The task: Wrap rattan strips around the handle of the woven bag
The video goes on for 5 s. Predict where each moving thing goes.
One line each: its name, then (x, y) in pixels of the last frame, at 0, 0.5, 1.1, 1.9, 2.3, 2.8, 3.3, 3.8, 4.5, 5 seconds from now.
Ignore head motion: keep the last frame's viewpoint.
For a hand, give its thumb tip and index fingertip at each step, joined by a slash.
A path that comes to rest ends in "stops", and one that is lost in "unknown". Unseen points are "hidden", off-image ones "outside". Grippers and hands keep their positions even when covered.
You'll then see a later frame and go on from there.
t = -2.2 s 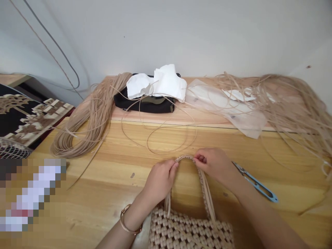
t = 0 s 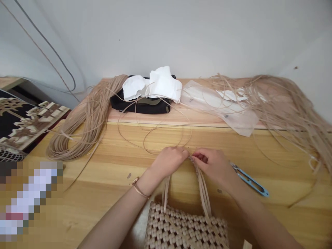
woven rattan bag: (186, 228) (187, 230) (187, 230) (177, 224) (176, 225) (177, 226) (183, 229) (185, 231) stops
right hand: (194, 157)/(193, 161) (202, 189)/(198, 189) (204, 202)/(199, 188) (171, 190)/(170, 197) (165, 192)/(161, 197) (168, 194)/(168, 200) (173, 201)/(171, 206) (177, 207)/(168, 214) (165, 228)/(173, 214) (167, 217)/(166, 208)

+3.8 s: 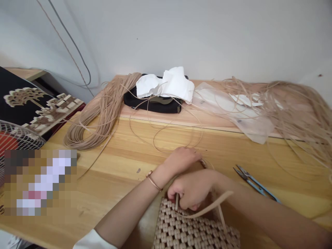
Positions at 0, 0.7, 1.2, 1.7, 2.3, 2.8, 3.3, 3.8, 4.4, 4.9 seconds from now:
right hand: (186, 206)/(176, 212) (175, 224)/(183, 212) (176, 215)/(175, 206) (176, 192)/(178, 191) (189, 163)/(194, 166) (231, 240)/(223, 219) (220, 230)/(215, 227) (217, 216)/(216, 229) (217, 229)/(216, 218) (229, 243)/(227, 247)

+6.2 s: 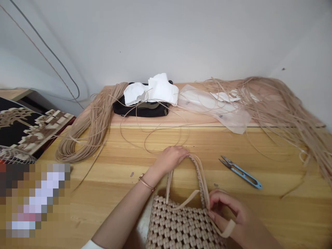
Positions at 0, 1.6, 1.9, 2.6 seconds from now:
woven rattan bag: (184, 225) hidden (196, 226) (194, 204)

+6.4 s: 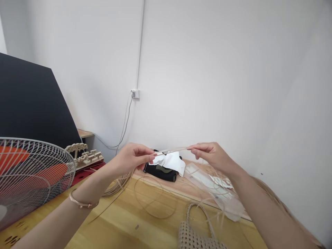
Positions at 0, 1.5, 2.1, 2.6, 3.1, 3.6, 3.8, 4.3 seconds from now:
woven rattan bag: (200, 241) (200, 241) (200, 241) (200, 241) (200, 241) outside outside outside
long rattan strip: (174, 150) (233, 217) hidden hidden outside outside outside outside
left hand: (157, 156)/(157, 159) (204, 214)/(200, 179) unknown

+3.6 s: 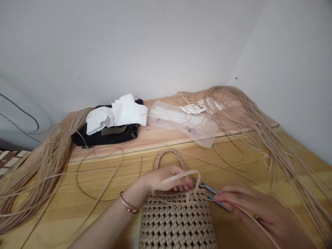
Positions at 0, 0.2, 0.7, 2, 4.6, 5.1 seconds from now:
woven rattan bag: (176, 221) (176, 222) (174, 219) (175, 216) (178, 217) (166, 226)
long rattan strip: (244, 212) (238, 216) (206, 221) (205, 210) hidden hidden
left hand: (189, 184)/(194, 192) (192, 186)/(195, 193) (195, 184)/(195, 188) (188, 185)/(192, 189) (190, 196)/(196, 196) (185, 223)/(186, 213)
right hand: (226, 206)/(214, 203) (229, 211)/(213, 206) (208, 219)/(198, 211) (203, 209)/(194, 199) unknown

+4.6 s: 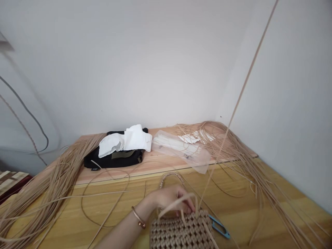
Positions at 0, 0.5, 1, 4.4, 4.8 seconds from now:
woven rattan bag: (182, 232) (170, 244) outside stops
long rattan strip: hidden hidden (188, 109) (197, 121) (136, 151)
left hand: (191, 215)/(195, 216) (187, 239)/(187, 235) (171, 218)/(174, 219) (96, 160)/(97, 143) (102, 164)/(117, 163)

